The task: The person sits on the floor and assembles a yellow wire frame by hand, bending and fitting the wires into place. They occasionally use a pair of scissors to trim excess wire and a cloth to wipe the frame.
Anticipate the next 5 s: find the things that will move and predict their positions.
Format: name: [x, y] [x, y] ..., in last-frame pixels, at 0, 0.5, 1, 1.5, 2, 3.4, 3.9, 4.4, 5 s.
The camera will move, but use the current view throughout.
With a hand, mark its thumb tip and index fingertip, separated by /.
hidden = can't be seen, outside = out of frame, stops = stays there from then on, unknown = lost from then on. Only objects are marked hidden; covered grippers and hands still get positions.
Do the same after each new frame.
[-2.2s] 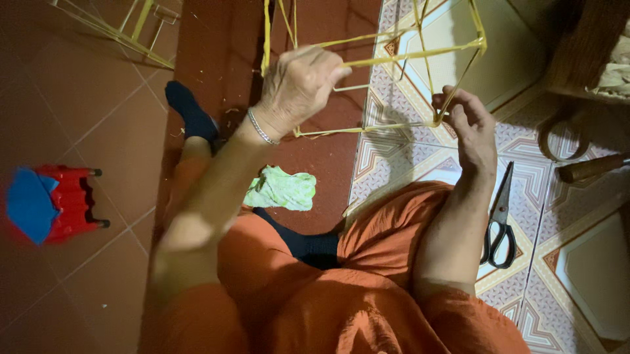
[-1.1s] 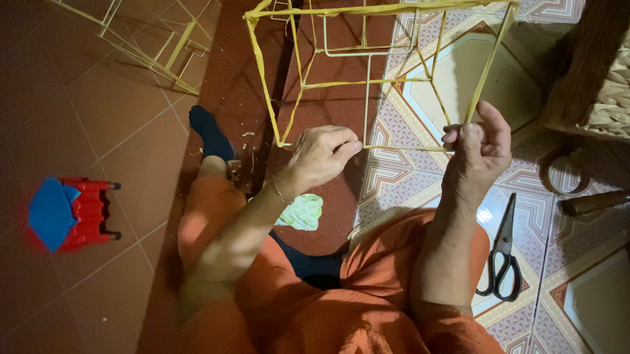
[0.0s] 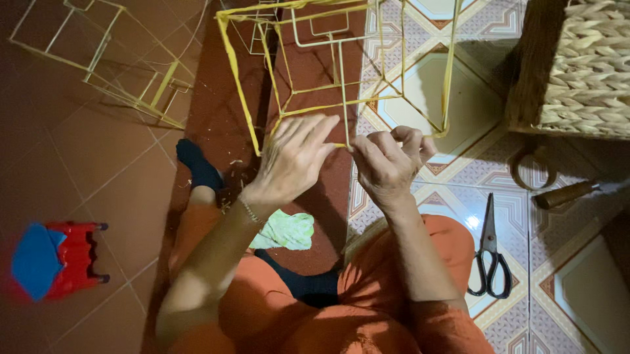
yellow wire box frame: [343, 69] [351, 67] [355, 69] [353, 69] [354, 71] [357, 71] [361, 70] [353, 68] [355, 69]
left hand: [326, 148]/[329, 123] [307, 152]/[313, 138] [310, 152]/[306, 146] [293, 147]/[299, 141] [313, 160]/[306, 148] [317, 157]/[298, 162] [272, 169]/[262, 147] [278, 165]/[255, 144] [268, 158]/[259, 146]
right hand: [349, 143]/[356, 139] [350, 143]/[357, 143] [350, 145]/[358, 144] [349, 147]/[359, 141] [348, 147]/[359, 144] [354, 151]/[367, 144] stops

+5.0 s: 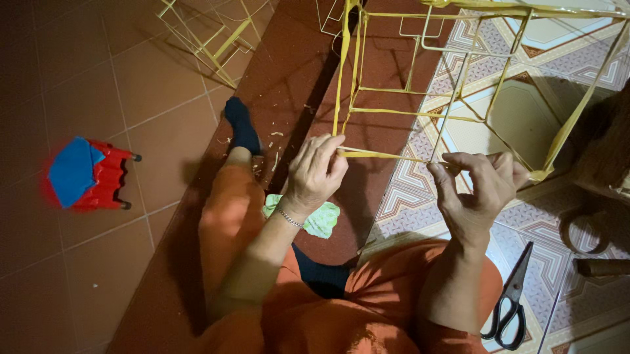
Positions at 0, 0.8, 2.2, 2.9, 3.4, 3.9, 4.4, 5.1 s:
yellow wire box frame: [458, 84] [478, 59] [454, 55] [439, 47] [442, 39] [439, 37] [442, 40] [449, 52]
black scissors: [511, 299] [511, 299] [541, 291] [403, 277] [328, 273] [282, 294] [334, 239] [547, 331]
left hand: [338, 150]/[337, 135] [364, 138]/[370, 125] [391, 123]/[372, 99] [380, 111]/[376, 116] [383, 111]/[377, 105] [384, 111]/[378, 106] [375, 109]/[371, 104] [402, 112]/[396, 93]
right hand: [426, 164]/[446, 161] [485, 120]/[502, 115] [520, 291]/[548, 290] [473, 261]/[443, 199] [440, 217]/[428, 171] [438, 217]/[429, 169] [419, 208]/[422, 162] [529, 280]/[555, 282]

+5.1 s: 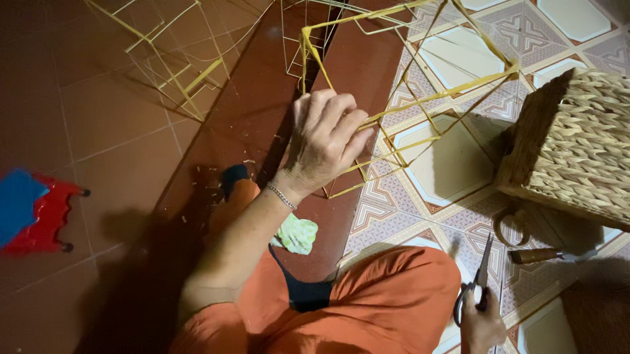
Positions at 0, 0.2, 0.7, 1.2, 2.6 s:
black scissors: [479, 282] [488, 299] [497, 279] stops
left hand: [367, 133]/[363, 116] [364, 122]/[361, 118] [367, 121]/[364, 125] [363, 120]/[358, 118] [352, 110]/[341, 115]
right hand: [466, 291]/[486, 290] [464, 304]/[488, 303] [476, 276]/[490, 285] [424, 107]/[426, 96] [405, 100]/[409, 100]

